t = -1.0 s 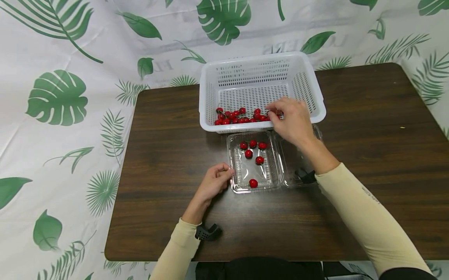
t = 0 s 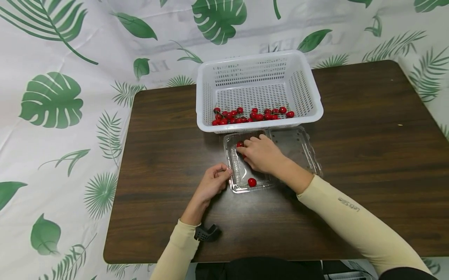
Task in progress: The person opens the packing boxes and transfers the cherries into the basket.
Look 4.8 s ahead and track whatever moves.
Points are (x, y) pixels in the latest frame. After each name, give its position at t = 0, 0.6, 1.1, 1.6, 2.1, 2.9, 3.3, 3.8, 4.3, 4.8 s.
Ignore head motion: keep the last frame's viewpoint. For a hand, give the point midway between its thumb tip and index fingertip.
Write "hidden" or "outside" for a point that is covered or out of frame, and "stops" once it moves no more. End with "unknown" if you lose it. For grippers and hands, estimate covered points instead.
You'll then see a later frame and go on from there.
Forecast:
red cherry: hidden hidden hidden hidden (252, 162) (263, 129) (269, 112) (269, 113) hidden hidden
red cherry: (239, 145) (240, 144) (241, 146) hidden hidden hidden (269, 106) (271, 107) hidden hidden
right hand: (242, 155) (245, 153) (244, 153) (244, 157) (247, 162) (266, 124) (276, 109) (277, 108) (274, 111) (258, 130)

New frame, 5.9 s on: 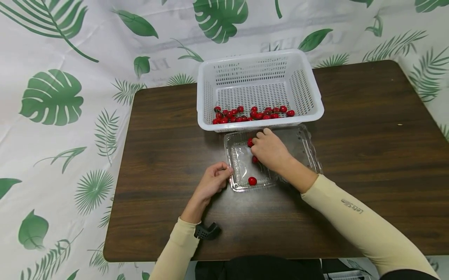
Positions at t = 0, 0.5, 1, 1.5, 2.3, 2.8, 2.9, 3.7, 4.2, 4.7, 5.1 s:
red cherry: (255, 159) (255, 159) (255, 159) (255, 159) hidden hidden hidden hidden hidden (245, 162) (244, 163)
right hand: (261, 153) (260, 152) (256, 149) (262, 164) (263, 160) (263, 158) (262, 158) (262, 161) (259, 161) stops

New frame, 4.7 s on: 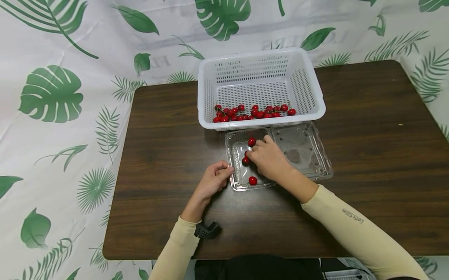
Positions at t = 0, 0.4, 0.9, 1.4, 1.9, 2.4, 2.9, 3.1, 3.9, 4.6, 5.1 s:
red cherry: (247, 155) (247, 156) (254, 140) (265, 105) (265, 105) hidden hidden hidden hidden hidden hidden
red cherry: (246, 161) (245, 162) (252, 141) (270, 109) (270, 108) hidden hidden hidden hidden hidden hidden
right hand: (258, 159) (257, 159) (266, 142) (281, 108) (279, 104) (258, 128) (247, 184) (249, 182) (249, 169) (250, 151) (250, 149)

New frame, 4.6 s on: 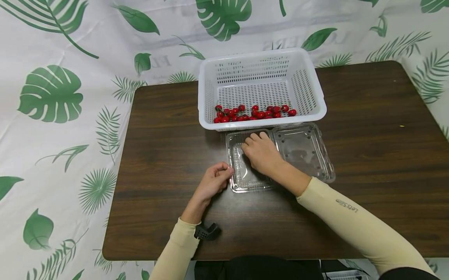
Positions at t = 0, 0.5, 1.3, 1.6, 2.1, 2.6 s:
red cherry: hidden hidden hidden hidden (251, 131) (274, 113)
red cherry: hidden hidden hidden hidden (246, 128) (270, 113)
right hand: (250, 152) (250, 150) (251, 154) (249, 158) (254, 125) (276, 105)

